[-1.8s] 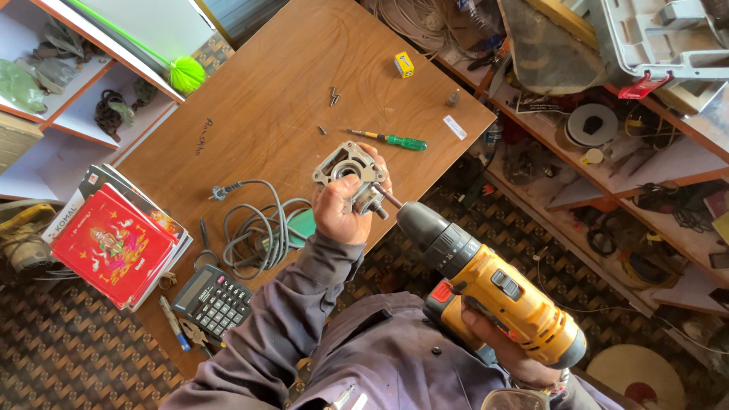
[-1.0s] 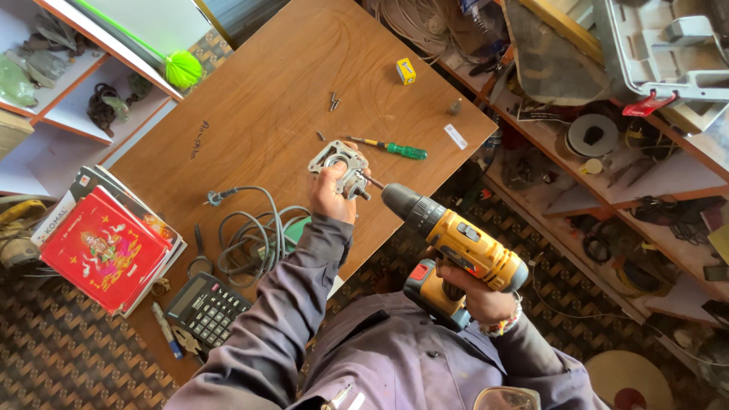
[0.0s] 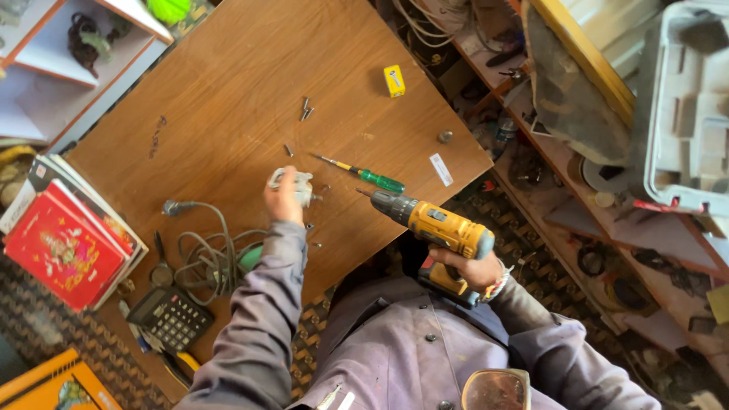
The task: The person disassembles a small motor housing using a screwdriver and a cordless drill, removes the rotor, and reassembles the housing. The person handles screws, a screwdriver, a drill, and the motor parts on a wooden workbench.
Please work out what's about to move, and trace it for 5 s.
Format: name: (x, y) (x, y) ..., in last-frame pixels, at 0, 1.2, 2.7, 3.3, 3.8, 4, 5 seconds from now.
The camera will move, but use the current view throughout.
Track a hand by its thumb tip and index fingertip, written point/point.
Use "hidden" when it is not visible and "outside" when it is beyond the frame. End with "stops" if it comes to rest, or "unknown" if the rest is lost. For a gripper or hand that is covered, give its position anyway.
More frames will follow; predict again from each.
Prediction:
yellow cordless drill: (442, 228) (387, 257) (375, 250) (375, 237) (365, 230) (363, 234) (366, 255)
silver metal gear housing: (287, 182) (261, 176) (277, 156) (278, 153) (274, 154) (271, 155) (284, 167)
round gear rotor with spindle: (304, 192) (281, 194) (291, 175) (292, 174) (293, 174) (293, 173) (291, 179)
left hand: (290, 165)/(297, 169) (245, 168)/(270, 159) (274, 159)/(286, 145) (299, 144)/(279, 149) (292, 144)/(277, 152) (286, 141)/(276, 152) (257, 146)/(293, 154)
right hand: (433, 255)/(427, 232) (368, 285)/(367, 266) (355, 275)/(351, 252) (359, 259)/(359, 236) (350, 250)/(351, 227) (349, 256)/(350, 234) (352, 282)/(355, 255)

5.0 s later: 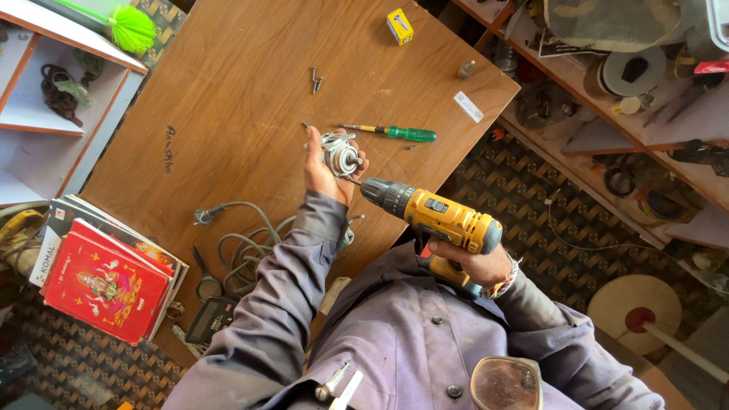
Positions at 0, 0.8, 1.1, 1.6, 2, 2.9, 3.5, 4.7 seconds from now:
yellow cordless drill: (442, 219) (425, 233) (427, 231) (428, 222) (444, 203) (456, 206) (447, 225) (431, 230)
silver metal gear housing: (335, 148) (324, 144) (322, 142) (323, 134) (328, 157) (329, 153) (325, 150) (318, 144)
round gear rotor with spindle: (344, 159) (338, 161) (336, 159) (337, 148) (337, 175) (340, 169) (334, 166) (335, 165)
left hand: (307, 131)/(341, 133) (313, 145)/(334, 135) (310, 141)/(332, 129) (316, 132)/(329, 125) (326, 154)/(337, 153) (327, 147)/(342, 148) (306, 144)/(336, 133) (306, 146)/(331, 134)
right hand: (433, 248)/(429, 222) (417, 259)/(414, 220) (417, 257)/(415, 219) (421, 249)/(420, 216) (435, 226)/(428, 206) (445, 232)/(439, 211) (435, 254)/(436, 228) (416, 256)/(422, 223)

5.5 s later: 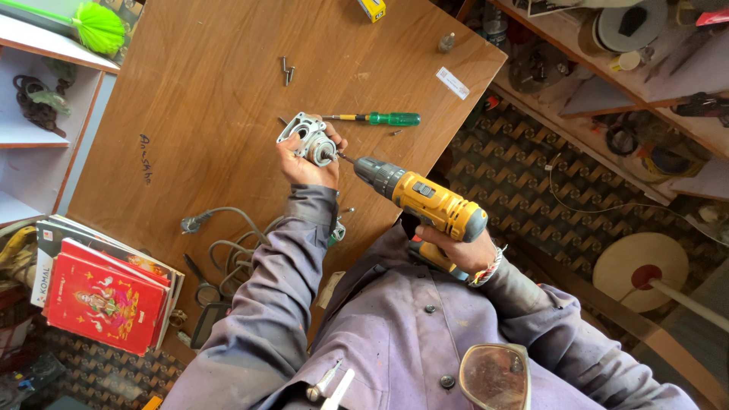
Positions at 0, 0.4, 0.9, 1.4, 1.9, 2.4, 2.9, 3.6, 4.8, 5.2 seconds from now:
yellow cordless drill: (428, 204) (428, 204) (428, 204) (431, 204) (430, 203) (429, 200) (431, 199) (420, 200) (277, 63) (278, 55)
silver metal gear housing: (304, 133) (304, 133) (306, 133) (308, 133) (305, 133) (317, 136) (298, 139) (258, 160) (242, 236) (235, 226)
round gear rotor with spindle: (322, 151) (322, 151) (324, 152) (326, 151) (323, 152) (324, 150) (325, 148) (268, 165) (262, 231) (256, 222)
left hand: (291, 135)/(313, 121) (291, 135)/(314, 121) (292, 135)/(315, 121) (296, 134)/(318, 121) (293, 135)/(313, 122) (345, 136)/(309, 124) (314, 133)/(296, 133) (221, 152)/(268, 135) (220, 247)/(233, 216) (210, 230)/(226, 204)
right hand: (418, 233)/(416, 211) (417, 233)/(416, 212) (417, 234)/(417, 211) (418, 233)/(415, 210) (418, 229)/(415, 207) (419, 227)/(416, 204) (422, 226)/(416, 203) (419, 228)/(411, 191) (303, 64)/(270, 41) (275, 166)/(252, 134)

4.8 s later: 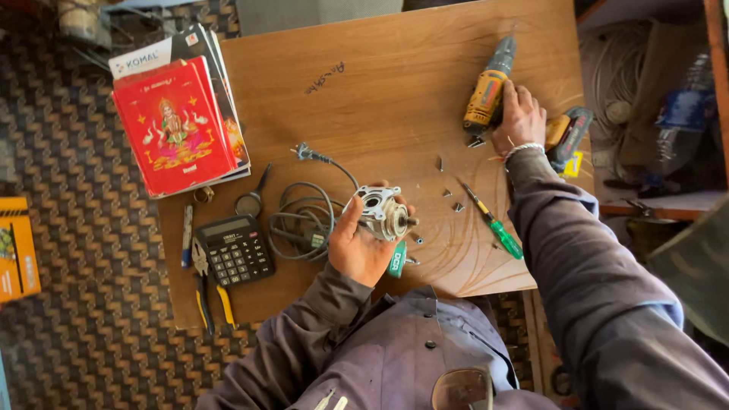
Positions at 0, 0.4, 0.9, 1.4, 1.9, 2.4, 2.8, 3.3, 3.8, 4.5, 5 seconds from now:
yellow cordless drill: (492, 97) (508, 107) stops
silver metal gear housing: (376, 207) (381, 197) (430, 219) (443, 237) (459, 249) (467, 255) (469, 254) (467, 254) (470, 260) stops
round gear rotor with spindle: (395, 221) (401, 212) (455, 245) (470, 271) (510, 303) (532, 322) (531, 328) (527, 342) (525, 352) (533, 345) (532, 331)
left hand: (353, 197)/(384, 185) (363, 180)/(392, 174) (435, 215)/(452, 205) (445, 224)/(465, 225) (433, 209)/(481, 228) (433, 209)/(492, 231) (433, 207)/(497, 230) (430, 208)/(495, 231) (432, 213)/(498, 239) (431, 211)/(505, 238) (423, 208)/(508, 232)
right hand: (505, 117)/(508, 80) (454, 189)/(470, 154) (441, 267)/(471, 227) (455, 293)/(489, 258) (502, 336)/(515, 278) (539, 359)/(534, 286) (543, 362)/(519, 287) (548, 370)/(518, 301) (554, 370)/(514, 312) (563, 366)/(517, 305) (563, 353)/(513, 294)

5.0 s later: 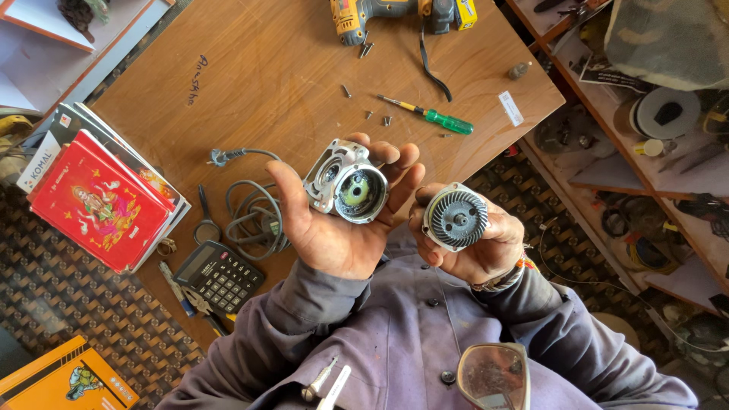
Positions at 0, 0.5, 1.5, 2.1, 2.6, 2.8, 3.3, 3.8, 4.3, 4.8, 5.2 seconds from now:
silver metal gear housing: (346, 183) (350, 183) (352, 186) (353, 186) (345, 181) (344, 181) (346, 180) (351, 181) (360, 186) stops
round gear rotor with spindle: (457, 218) (458, 216) (421, 237) (422, 231) (424, 209) (429, 208) (436, 205) (451, 215) (458, 223) (456, 227) (463, 233)
left hand: (265, 167)/(360, 140) (266, 166)/(366, 145) (266, 176)/(369, 153) (268, 175)/(368, 153) (262, 173)/(358, 145) (263, 170)/(358, 146) (265, 167)/(360, 144) (272, 166)/(366, 147) (284, 170)/(379, 155) (291, 177)/(386, 165) (292, 175)/(384, 164)
right hand: (492, 220)/(425, 193) (495, 221)/(426, 193) (445, 270)/(419, 210) (443, 263)/(426, 207) (464, 223)/(415, 181) (466, 214)/(416, 181) (475, 206)/(420, 180) (487, 207)/(421, 197) (490, 208)/(424, 215) (485, 208)/(423, 210) (479, 193)/(429, 201)

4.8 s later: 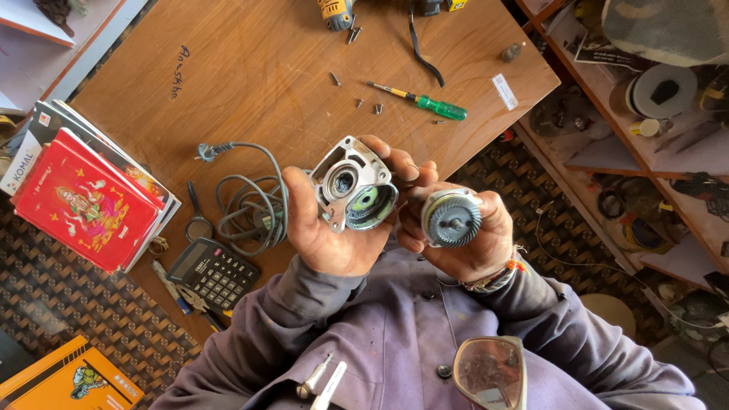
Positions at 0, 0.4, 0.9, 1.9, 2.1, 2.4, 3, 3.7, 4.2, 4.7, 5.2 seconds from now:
silver metal gear housing: (353, 184) (354, 183) (351, 181) (350, 183) (349, 182) (347, 177) (354, 175) (360, 187) (355, 181) (354, 179) (359, 169)
round gear rotor with spindle: (451, 218) (459, 224) (438, 208) (426, 209) (427, 205) (427, 192) (407, 194) (394, 207) (383, 203) (382, 203) (390, 188)
left hand: (280, 172)/(377, 157) (281, 171)/(376, 156) (276, 169)/(369, 153) (276, 175)/(373, 158) (273, 174)/(371, 154) (273, 174)/(362, 144) (301, 184)/(369, 142) (312, 197)/(380, 151) (283, 174)/(379, 155) (283, 171)/(378, 151) (295, 161)/(386, 148)
right hand: (481, 198)/(417, 202) (474, 182)/(423, 192) (475, 180)/(418, 180) (464, 208)/(430, 176) (466, 203)/(433, 178) (465, 203)/(438, 179) (409, 231)/(436, 187) (385, 231)/(419, 197) (371, 228)/(411, 187) (373, 227)/(411, 177) (382, 213)/(417, 162)

